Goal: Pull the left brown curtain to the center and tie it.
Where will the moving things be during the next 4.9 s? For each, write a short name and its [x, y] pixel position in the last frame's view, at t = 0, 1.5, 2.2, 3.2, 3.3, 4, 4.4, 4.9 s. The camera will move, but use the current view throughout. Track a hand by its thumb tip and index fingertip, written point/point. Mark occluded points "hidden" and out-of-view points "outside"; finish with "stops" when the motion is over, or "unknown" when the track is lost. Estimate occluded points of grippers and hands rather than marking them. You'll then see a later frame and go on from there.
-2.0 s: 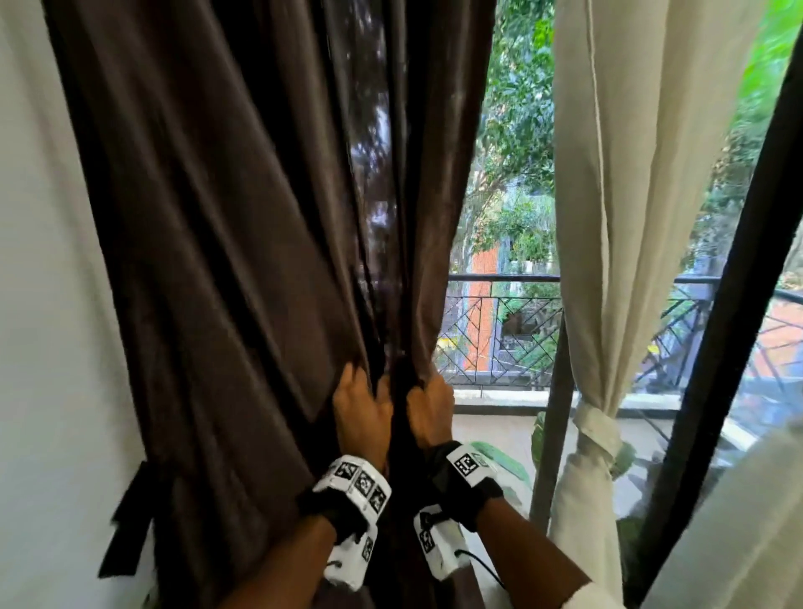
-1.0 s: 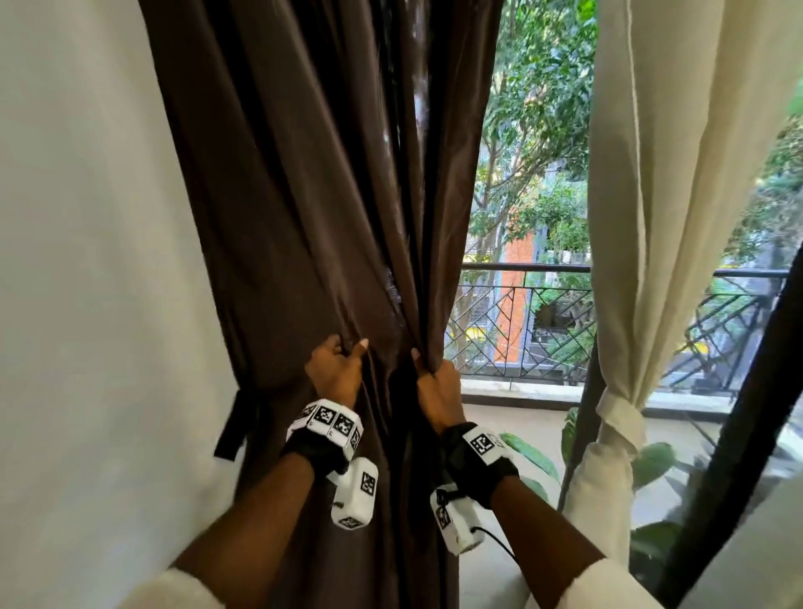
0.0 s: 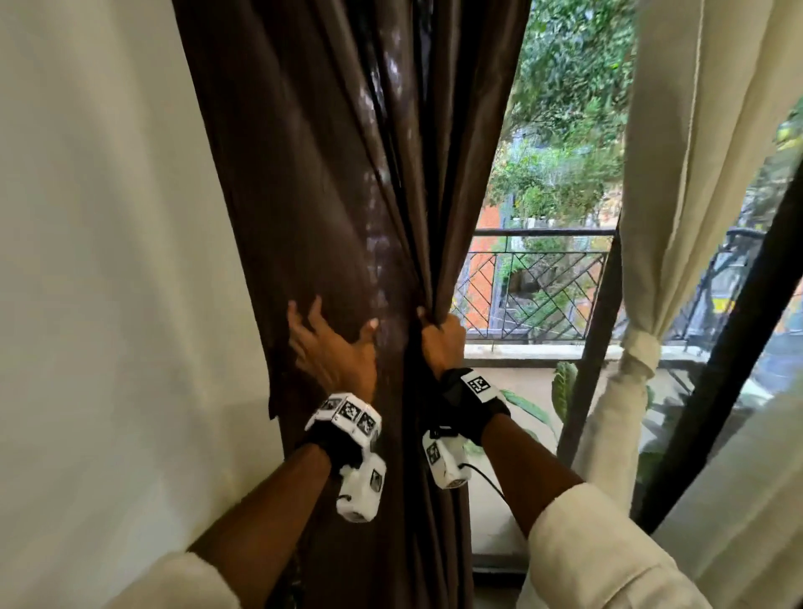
dark brown curtain: [370, 276] [387, 273] [385, 275] [378, 296] [377, 300] [375, 301] [378, 298] [372, 292]
brown fabric tieback strap: hidden hidden hidden [354, 382] [354, 383] [345, 386] [362, 358] [390, 330]
left hand: [377, 321]/[325, 302] [379, 335]/[369, 343] [370, 348]/[366, 343] [373, 370]/[364, 352] [368, 371]/[367, 347] [355, 375]/[364, 361] [379, 364]/[383, 349] [383, 328]/[381, 332]
right hand: [417, 313]/[423, 330] [382, 308]/[383, 311] [369, 320]/[386, 326] [381, 349]/[377, 339] [378, 348]/[372, 340] [364, 363]/[365, 345] [369, 356]/[385, 321] [379, 341]/[404, 336]

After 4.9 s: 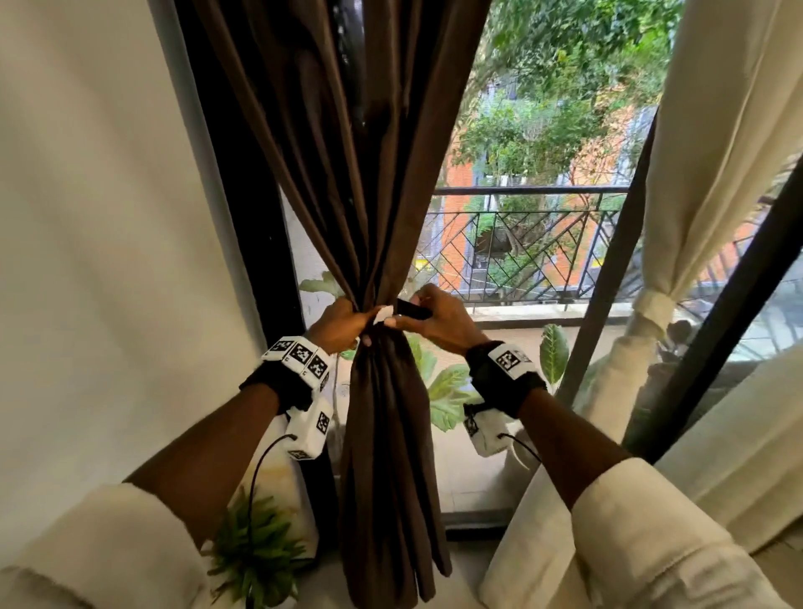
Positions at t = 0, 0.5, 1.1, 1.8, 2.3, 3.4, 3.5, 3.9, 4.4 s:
dark brown curtain: [374, 264] [379, 266] [377, 270] [376, 267] [369, 263] [373, 234] [375, 232] [368, 192] [362, 176]
brown fabric tieback strap: [401, 310] [397, 316] [370, 323] [380, 330] [376, 331] [385, 313] stops
left hand: [389, 307]/[384, 309] [388, 299]/[371, 300] [367, 323]/[369, 308] [389, 337]/[372, 331] [380, 335]/[372, 320] [383, 282]/[366, 250] [365, 239]/[323, 210] [321, 184]/[302, 191] [330, 192]/[319, 190]
right hand: [386, 322]/[414, 315] [403, 322]/[407, 311] [383, 335]/[379, 322] [406, 328]/[389, 331] [394, 326]/[380, 324] [396, 259]/[406, 257] [409, 223]/[427, 215] [378, 179]/[390, 170] [377, 192]/[387, 195]

